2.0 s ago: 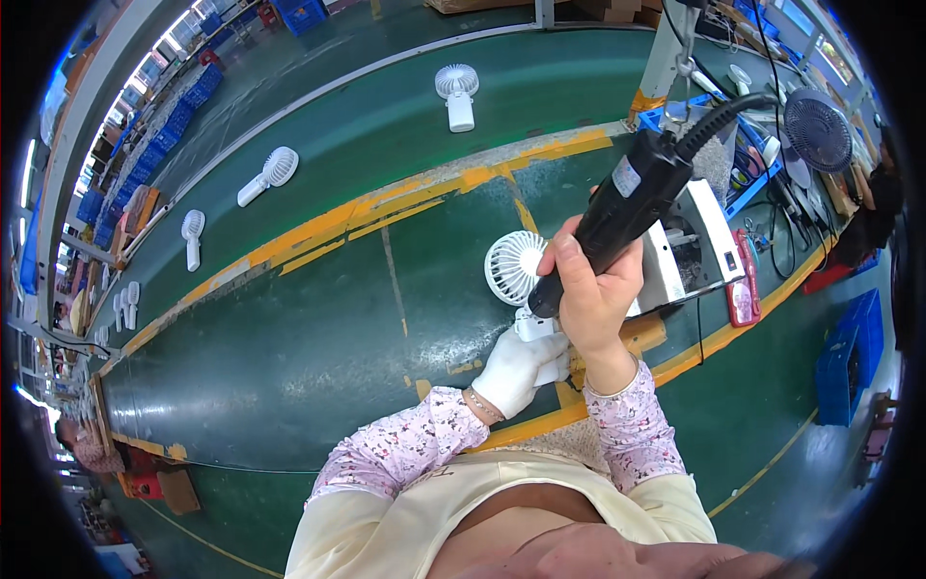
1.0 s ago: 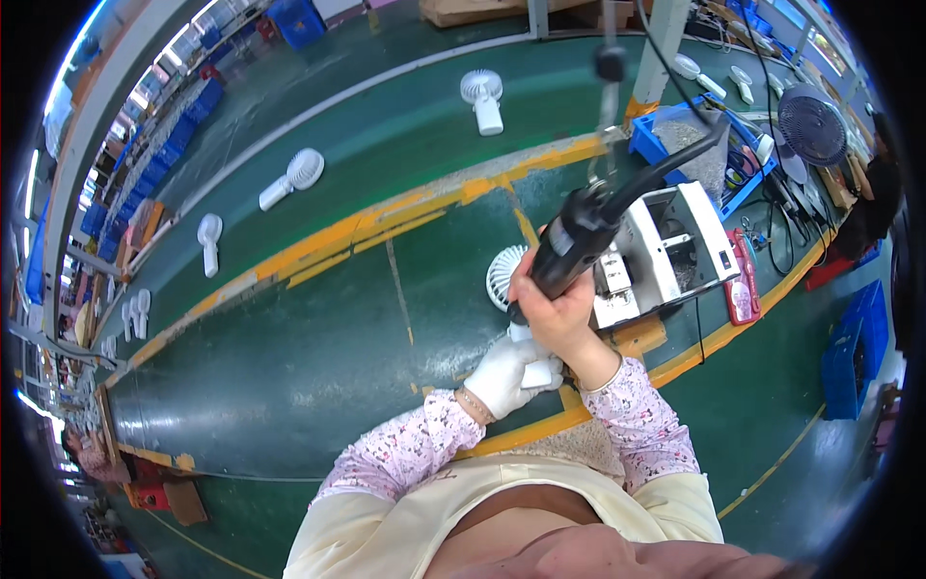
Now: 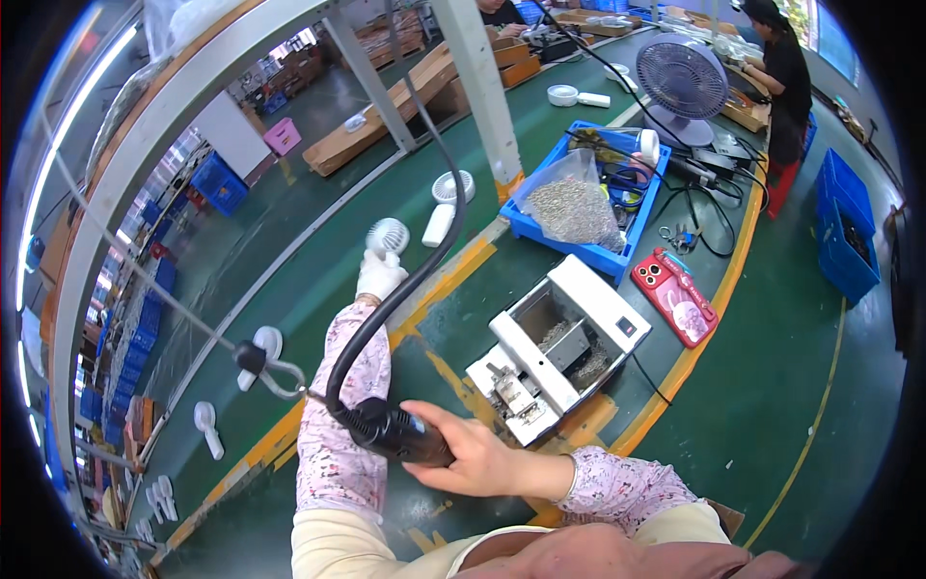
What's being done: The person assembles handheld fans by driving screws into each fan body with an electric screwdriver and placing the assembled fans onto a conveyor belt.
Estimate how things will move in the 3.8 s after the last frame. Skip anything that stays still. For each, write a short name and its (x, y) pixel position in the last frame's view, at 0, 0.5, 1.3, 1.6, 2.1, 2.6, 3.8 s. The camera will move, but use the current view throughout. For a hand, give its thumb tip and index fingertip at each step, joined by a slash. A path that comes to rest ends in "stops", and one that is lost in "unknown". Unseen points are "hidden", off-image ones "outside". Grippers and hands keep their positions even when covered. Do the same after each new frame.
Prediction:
black electric screwdriver: (398, 434) (480, 337) (482, 367) (469, 382) (512, 321) (467, 380) (472, 413)
white handheld fan: (385, 249) (363, 469) (362, 486) (334, 503) (332, 510) (360, 496) (334, 343)
white handheld fan: (260, 355) (260, 355) (260, 355) (260, 355) (260, 355) (260, 355) (345, 285)
left hand: (398, 268)/(392, 258) (436, 448)/(442, 424) (507, 475)/(508, 459) (502, 470)/(499, 456) (481, 450)/(490, 439) (523, 476)/(523, 456) (336, 301)/(321, 286)
right hand: (414, 467)/(409, 403) (451, 379)/(484, 320) (446, 408)/(453, 367) (432, 425)/(445, 387) (464, 367)/(494, 325) (431, 416)/(441, 370) (443, 457)/(450, 401)

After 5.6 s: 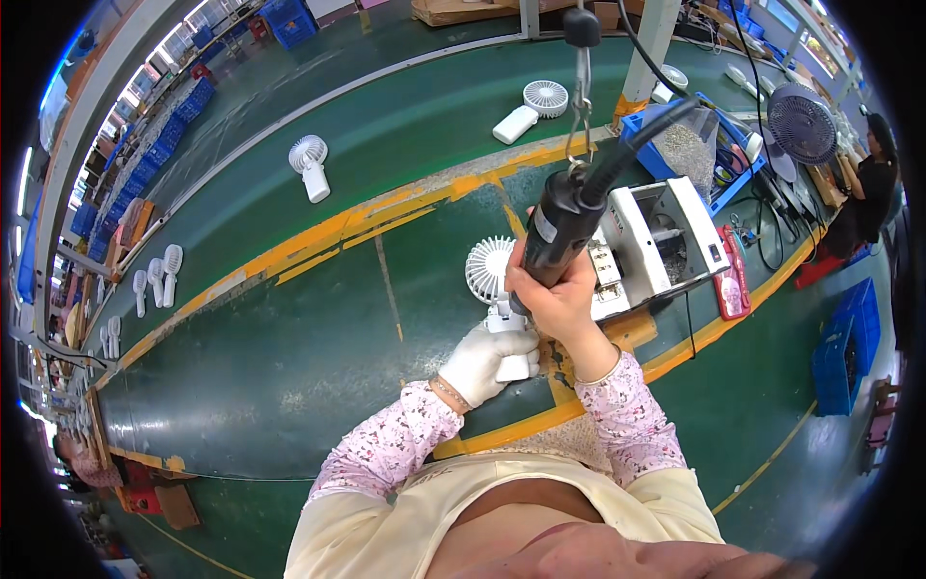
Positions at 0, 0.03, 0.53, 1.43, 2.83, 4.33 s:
black electric screwdriver: (557, 234) (557, 236) (620, 196) (565, 243) (583, 230) (524, 225)
white handheld fan: (499, 300) (499, 300) (487, 299) (475, 292) (479, 304) (627, 355)
left hand: (532, 340)/(535, 327) (530, 339)/(534, 328) (533, 328)/(536, 321) (547, 349)/(552, 326) (549, 349)/(548, 342) (555, 356)/(538, 315)
right hand: (504, 274)/(525, 231) (504, 275)/(525, 231) (562, 221)/(595, 202) (514, 269)/(546, 217) (530, 262)/(557, 201) (491, 270)/(535, 212)

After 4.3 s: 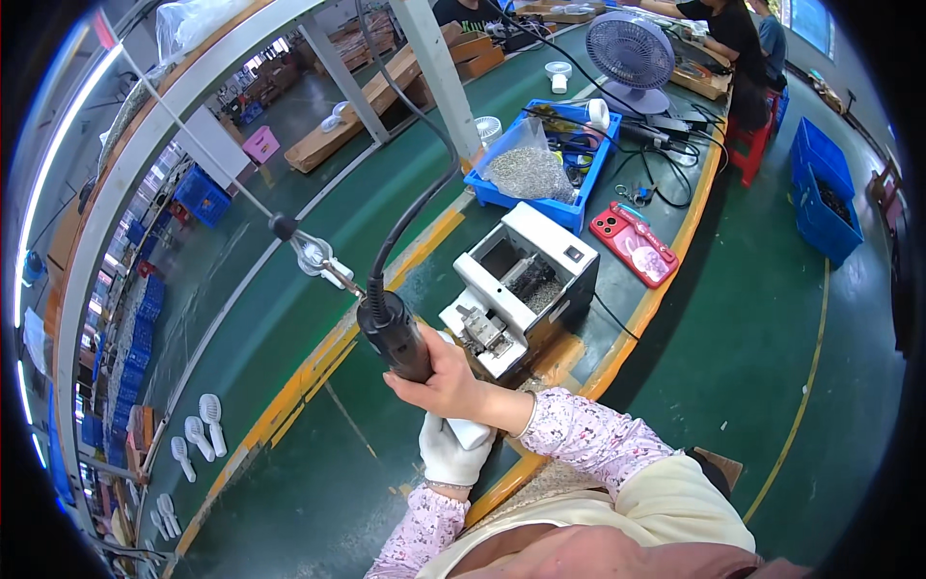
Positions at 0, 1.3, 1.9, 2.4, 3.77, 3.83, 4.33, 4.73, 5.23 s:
black electric screwdriver: (395, 336) (392, 341) (418, 330) (422, 334) (444, 326) (445, 328) (409, 375) (392, 416) (439, 392)
white handheld fan: (460, 417) (459, 419) (458, 420) (458, 426) (440, 391) (439, 391) (399, 221) (497, 107) (497, 107)
white handheld fan: (323, 262) (323, 262) (323, 262) (323, 262) (323, 262) (323, 262) (323, 262) (375, 198) (346, 258)
left hand: (496, 418)/(467, 391) (463, 415)/(465, 391) (432, 400)/(454, 386) (437, 398)/(461, 394) (491, 411)/(484, 392) (492, 416)/(484, 396) (419, 265)/(418, 267) (410, 190)/(407, 178) (358, 276)/(338, 274)
right hand: (389, 382)/(398, 321) (388, 385)/(398, 323) (400, 374)/(415, 312) (404, 378)/(417, 317) (420, 375)/(416, 321) (420, 377)/(414, 320) (421, 412)/(412, 351) (415, 440)/(397, 373) (439, 429)/(430, 362)

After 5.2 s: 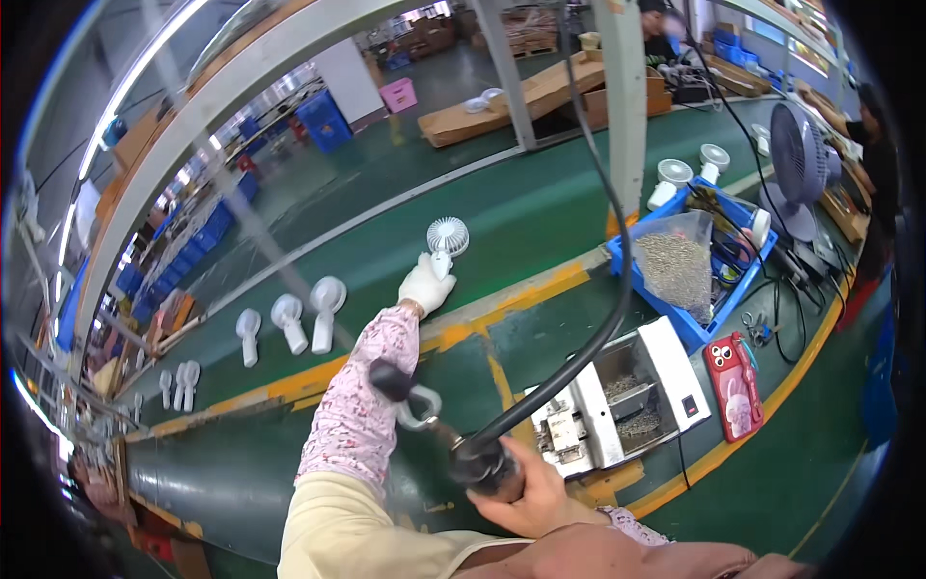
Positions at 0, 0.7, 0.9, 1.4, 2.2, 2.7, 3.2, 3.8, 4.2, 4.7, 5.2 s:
black electric screwdriver: (488, 468) (507, 419) (510, 414) (534, 414) (500, 427) (520, 426) (519, 460) (452, 426) (438, 427) stops
white handheld fan: (444, 246) (362, 291) (364, 298) (334, 402) (292, 424) stops
white handheld fan: (326, 310) (314, 315) (312, 321) (283, 415) (254, 437) (266, 437) stops
white handheld fan: (289, 321) (289, 321) (289, 321) (289, 321) (289, 321) (317, 301) (304, 296) (357, 348) (371, 393) (372, 395) (365, 421)
white handheld fan: (249, 334) (249, 334) (249, 334) (249, 334) (249, 334) (249, 334) (272, 310) (327, 345) (334, 379) (332, 382) (324, 409)
left hand: (452, 278)/(432, 265) (367, 322)/(339, 314) (372, 326)/(353, 324) (347, 444)/(310, 419) (318, 457)/(276, 440) (358, 295)/(327, 301) (319, 322)/(285, 316) (343, 386)/(329, 382) (367, 435)/(343, 422) (370, 437)/(340, 428) (370, 467)/(333, 447)
right hand: (468, 498)/(495, 437) (478, 457)/(507, 408) (481, 452)/(508, 404) (493, 453)/(514, 427) (472, 458)/(488, 403) (482, 455)/(506, 401) (474, 494)/(482, 444) (438, 464)/(466, 411) (424, 467)/(451, 413) unknown

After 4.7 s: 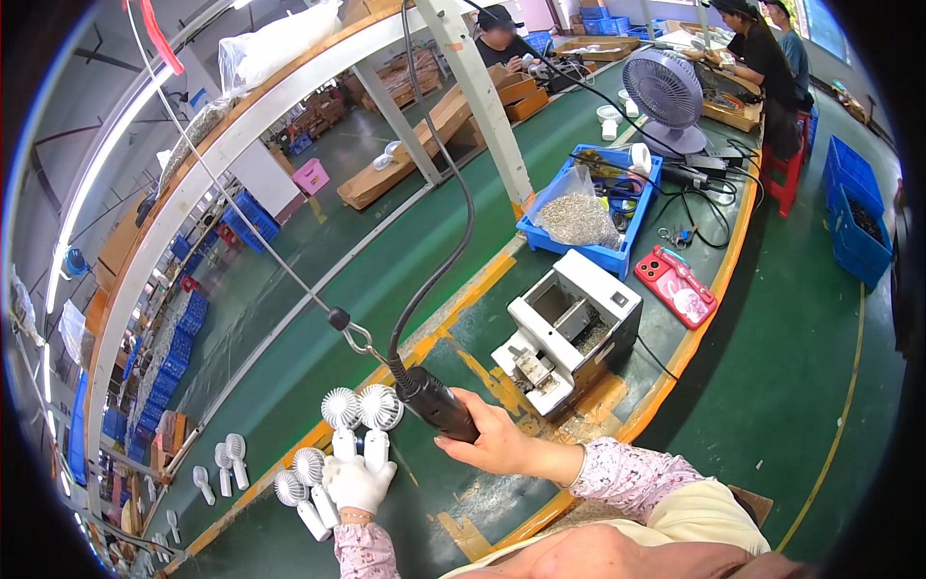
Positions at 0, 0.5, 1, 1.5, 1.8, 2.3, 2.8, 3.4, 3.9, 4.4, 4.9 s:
black electric screwdriver: (434, 407) (432, 407) (430, 397) (425, 394) (426, 409) (430, 415) (432, 394) (442, 410) (447, 399) (447, 401) (445, 392)
white handheld fan: (379, 424) (380, 444) stops
white handheld fan: (342, 423) (342, 450) stops
left hand: (392, 467)/(362, 471) (401, 492)/(363, 487) (394, 487)/(364, 496) (396, 484)/(358, 475) (396, 482)/(352, 462) (395, 488)/(361, 482) (394, 480)/(363, 478) (396, 483)/(367, 480) (412, 478)/(373, 458) (395, 462)/(359, 451) (391, 454)/(359, 454)

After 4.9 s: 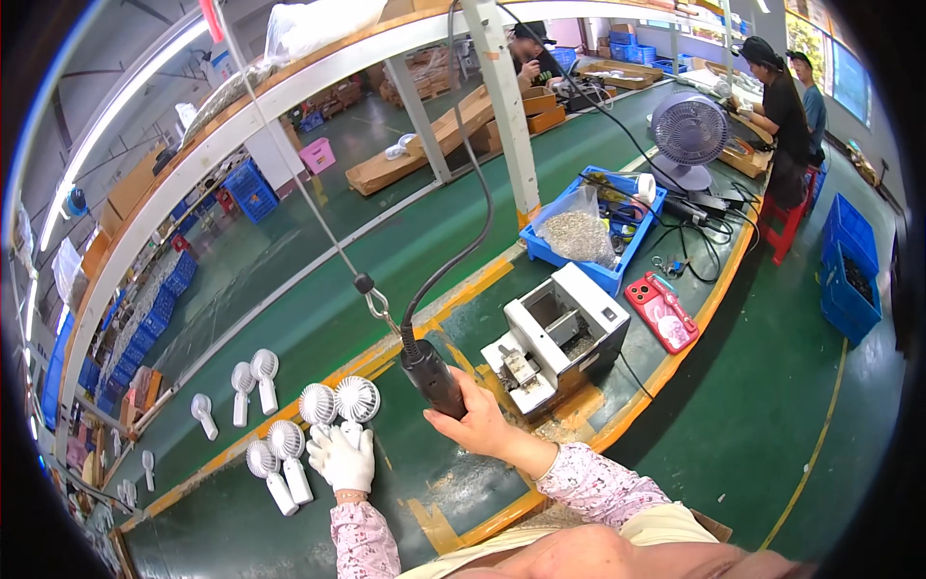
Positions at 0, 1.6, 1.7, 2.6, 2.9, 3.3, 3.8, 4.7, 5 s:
black electric screwdriver: (433, 379) (489, 392) (489, 388) (483, 330) (498, 311) (508, 318) (488, 330) (462, 361) (508, 320)
white handheld fan: (354, 414) (358, 396) (358, 398) (381, 411) (442, 410) (452, 409) stops
left hand: (366, 437)/(334, 432) (375, 430)/(345, 424) (376, 427)/(346, 420) (399, 445)/(414, 422) (482, 429)/(485, 423) (501, 429)/(499, 427) (498, 427)/(497, 425) (498, 439)/(500, 430) (492, 424)/(501, 420)
right hand: (427, 414)/(439, 367) (452, 440)/(458, 409) (457, 436)/(464, 410) (475, 368)/(473, 306) (484, 337)/(489, 306) (498, 352)/(499, 297) (490, 357)/(478, 329) (471, 396)/(446, 344) (487, 362)/(498, 316)

